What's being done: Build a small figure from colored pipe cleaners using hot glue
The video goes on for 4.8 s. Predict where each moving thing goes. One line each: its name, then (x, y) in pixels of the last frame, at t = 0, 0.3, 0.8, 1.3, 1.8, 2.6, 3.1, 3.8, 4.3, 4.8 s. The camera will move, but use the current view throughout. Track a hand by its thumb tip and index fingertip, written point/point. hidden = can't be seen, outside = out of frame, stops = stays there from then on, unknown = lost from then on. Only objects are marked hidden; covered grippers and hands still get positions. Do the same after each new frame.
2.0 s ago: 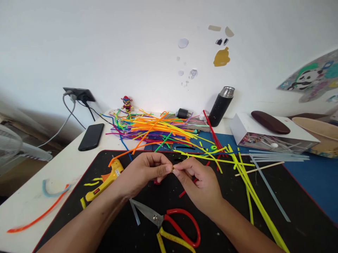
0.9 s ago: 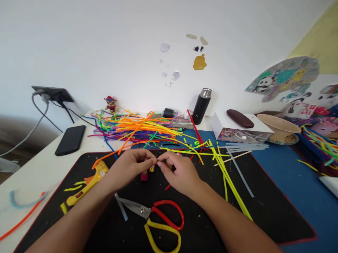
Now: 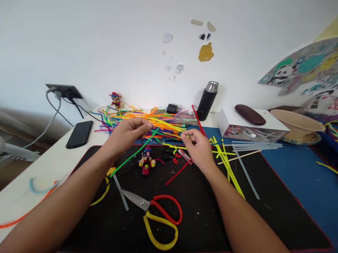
left hand: (155, 125)/(146, 135) (131, 130)/(130, 131) (169, 162)/(171, 160) (177, 155)/(178, 153) (176, 153)/(176, 153) (156, 174)/(156, 177) (143, 153)/(143, 150) (138, 153)/(153, 156) (134, 152)/(148, 153) (138, 159)/(151, 159)
right hand: (183, 135)/(183, 138) (183, 135)/(183, 138) (181, 137)/(181, 140) (182, 137)/(181, 139) (181, 137)/(180, 141) (178, 139)/(178, 143) (176, 142)/(176, 145) (174, 143)/(174, 146) (172, 145)/(172, 148) (170, 148)/(169, 149)

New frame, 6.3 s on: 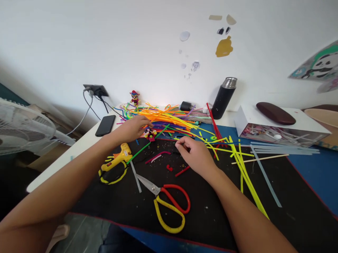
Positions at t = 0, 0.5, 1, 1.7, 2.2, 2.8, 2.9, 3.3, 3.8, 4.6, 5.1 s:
left hand: (143, 129)/(152, 129) (157, 144)/(158, 146) (159, 144)/(158, 146) (174, 159)/(174, 163) (181, 165)/(184, 164) (178, 158)/(181, 156) (178, 157)/(180, 155) (176, 158)/(176, 158) (173, 162)/(174, 162) (182, 154)/(185, 156) (183, 154)/(187, 153)
right hand: (177, 145)/(176, 147) (176, 147)/(175, 148) (177, 145)/(177, 147) (178, 145)/(177, 146) (180, 142)/(179, 144) (178, 144)/(177, 145) (178, 144)/(177, 146) (178, 145)/(176, 147) (177, 147)/(175, 148) (187, 133)/(188, 137) (184, 137)/(183, 140)

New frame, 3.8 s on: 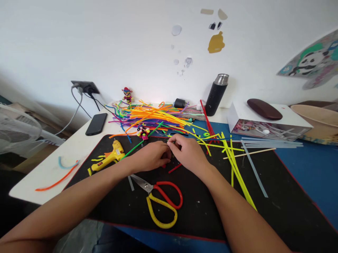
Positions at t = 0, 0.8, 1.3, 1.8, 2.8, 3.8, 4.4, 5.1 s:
small red pipe cleaner piece: hidden (179, 152) (179, 153) (176, 149) (165, 142) stops
left hand: (166, 160)/(167, 159) (176, 151)/(178, 153) (177, 151)/(180, 150) (174, 149)/(175, 149) (166, 144)/(166, 143) (163, 141)/(161, 146) (162, 140)/(161, 147) (160, 138)/(160, 145)
right hand: (170, 144)/(168, 145) (179, 129)/(180, 134) (176, 133)/(176, 137) (176, 134)/(176, 137) (166, 143)/(167, 146) (165, 141)/(168, 145) stops

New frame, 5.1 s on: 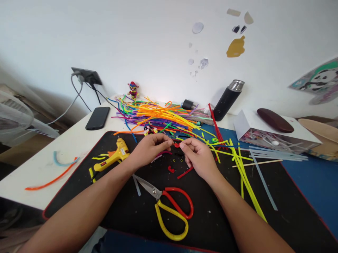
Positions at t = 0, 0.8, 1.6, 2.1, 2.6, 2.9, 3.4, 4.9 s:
left hand: (175, 142)/(171, 148) (177, 145)/(172, 151) (177, 145)/(173, 151) (177, 144)/(171, 151) (178, 146)/(172, 153) (176, 142)/(169, 148) (177, 143)/(172, 149) (177, 150)/(174, 150)

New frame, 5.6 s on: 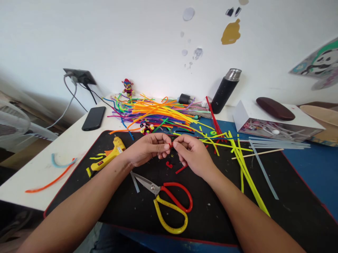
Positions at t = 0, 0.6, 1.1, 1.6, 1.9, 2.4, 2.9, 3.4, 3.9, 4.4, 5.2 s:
small red pipe cleaner piece: (171, 145) (170, 145) (170, 145) (170, 145) (170, 145) (170, 143) (170, 144) (171, 144) (169, 144) (140, 114) (122, 106)
left hand: (172, 147)/(170, 146) (172, 146)/(170, 146) (172, 146)/(170, 146) (171, 147)/(170, 147) (172, 146)/(170, 147) (168, 139)/(167, 141) (171, 144)/(169, 144) (171, 145)/(170, 142) (171, 143)/(168, 144) (141, 113)/(140, 116) (121, 104)/(119, 107)
right hand: (172, 143)/(174, 148) (172, 143)/(174, 147) (172, 144)/(173, 148) (172, 144)/(173, 149) (172, 144)/(173, 149) (173, 142)/(174, 147) (172, 144)/(173, 149) (172, 143)/(173, 148) (171, 145)/(172, 150) (181, 133)/(183, 139) (199, 120)/(199, 125)

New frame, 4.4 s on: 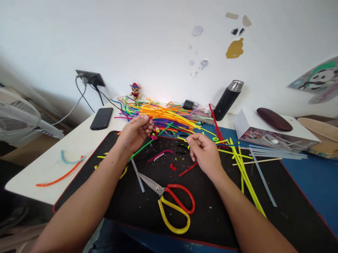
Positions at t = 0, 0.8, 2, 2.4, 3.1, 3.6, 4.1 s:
small red pipe cleaner piece: (150, 117) (134, 109) (162, 135) (166, 138) (174, 148) stops
pink lighter: hidden (196, 153) (191, 153) (175, 135) (181, 140) stops
left hand: (152, 117)/(150, 120) (134, 107)/(132, 111) (163, 131)/(160, 133) (168, 135)/(165, 136) (177, 145)/(172, 144) (178, 147)/(174, 143) (179, 145)/(175, 140)
right hand: (187, 137)/(188, 143) (204, 126)/(204, 131) (186, 148)/(194, 153) (172, 134)/(178, 139) (174, 141)/(178, 144) (174, 142)/(177, 145) (175, 140)/(179, 147)

